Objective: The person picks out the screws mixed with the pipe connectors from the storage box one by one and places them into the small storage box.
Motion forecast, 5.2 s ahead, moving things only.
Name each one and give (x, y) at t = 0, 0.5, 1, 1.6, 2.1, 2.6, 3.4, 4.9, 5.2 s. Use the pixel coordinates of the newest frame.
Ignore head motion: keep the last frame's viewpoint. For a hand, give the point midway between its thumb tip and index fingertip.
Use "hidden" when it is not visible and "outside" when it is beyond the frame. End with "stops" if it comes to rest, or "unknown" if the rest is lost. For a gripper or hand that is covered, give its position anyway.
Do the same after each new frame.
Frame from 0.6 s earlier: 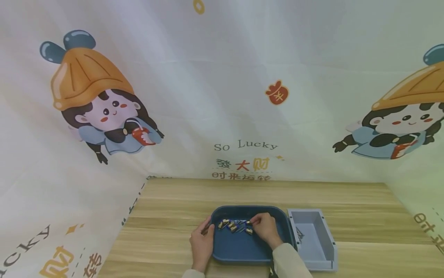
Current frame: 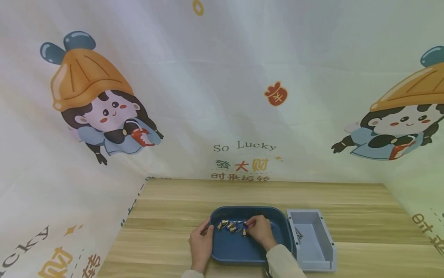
thin metal screw: (241, 230) (241, 230) hidden hidden (245, 233) (245, 233) (254, 222) (298, 228) (298, 232)
right hand: (240, 221) (238, 221) (237, 222) (238, 228) (241, 227) (242, 226) (250, 217) (291, 222) (291, 227)

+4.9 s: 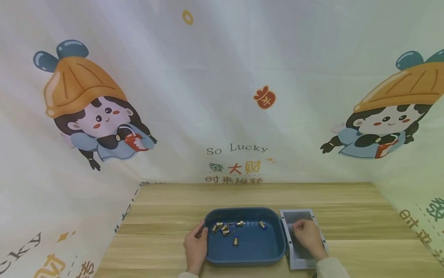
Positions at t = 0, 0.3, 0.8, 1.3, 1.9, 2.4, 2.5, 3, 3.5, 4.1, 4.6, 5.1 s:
right hand: (284, 222) (285, 227) (284, 226) (280, 212) (256, 213) (238, 217) (236, 218) (229, 222) (226, 224) (228, 229) (228, 229) (232, 225)

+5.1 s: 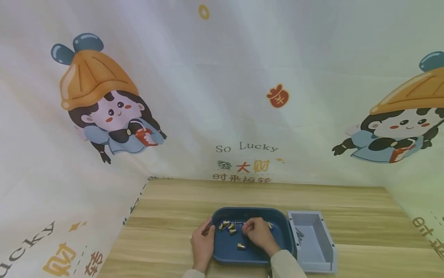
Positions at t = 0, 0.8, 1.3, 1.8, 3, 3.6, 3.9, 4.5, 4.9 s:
thin metal screw: (243, 230) (264, 224) (281, 219) (295, 223) (306, 228) hidden hidden hidden (307, 226)
right hand: (238, 224) (257, 220) (272, 215) (287, 217) (294, 227) (295, 221) (292, 216) (278, 211) (264, 215)

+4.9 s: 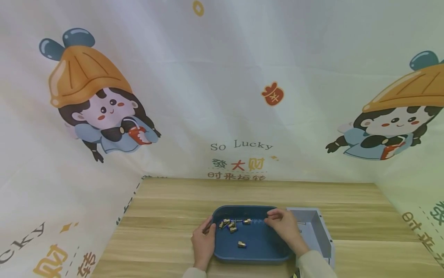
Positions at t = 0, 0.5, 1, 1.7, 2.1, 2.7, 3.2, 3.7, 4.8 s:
thin metal screw: (235, 222) (235, 222) (235, 222) (235, 222) (235, 222) (235, 222) (236, 223) (241, 222) (264, 216)
right hand: (259, 212) (250, 216) (242, 215) (234, 217) (231, 217) (230, 221) (232, 223) (235, 221) (259, 213)

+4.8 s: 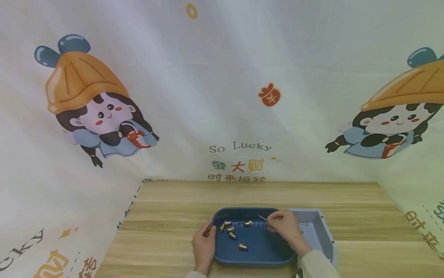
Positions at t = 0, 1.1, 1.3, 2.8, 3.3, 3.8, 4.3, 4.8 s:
thin metal screw: (264, 219) (299, 227) (299, 229) hidden hidden hidden hidden hidden
right hand: (260, 215) (292, 223) (293, 225) (276, 210) (253, 212) (242, 214) (239, 216) (238, 215)

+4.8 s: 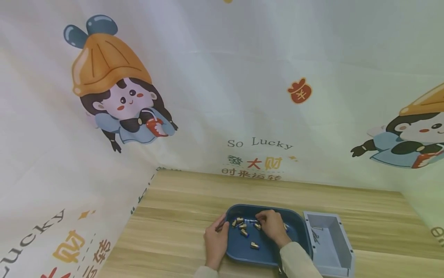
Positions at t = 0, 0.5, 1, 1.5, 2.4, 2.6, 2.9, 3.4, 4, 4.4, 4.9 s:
thin metal screw: (253, 221) (254, 222) (255, 223) (256, 223) (281, 217) (296, 218) (316, 224) (318, 231) (316, 232) (316, 232) hidden
right hand: (251, 212) (249, 217) (249, 220) (250, 216) (274, 213) (288, 215) (306, 219) (310, 225) (306, 231) (306, 232) (308, 226)

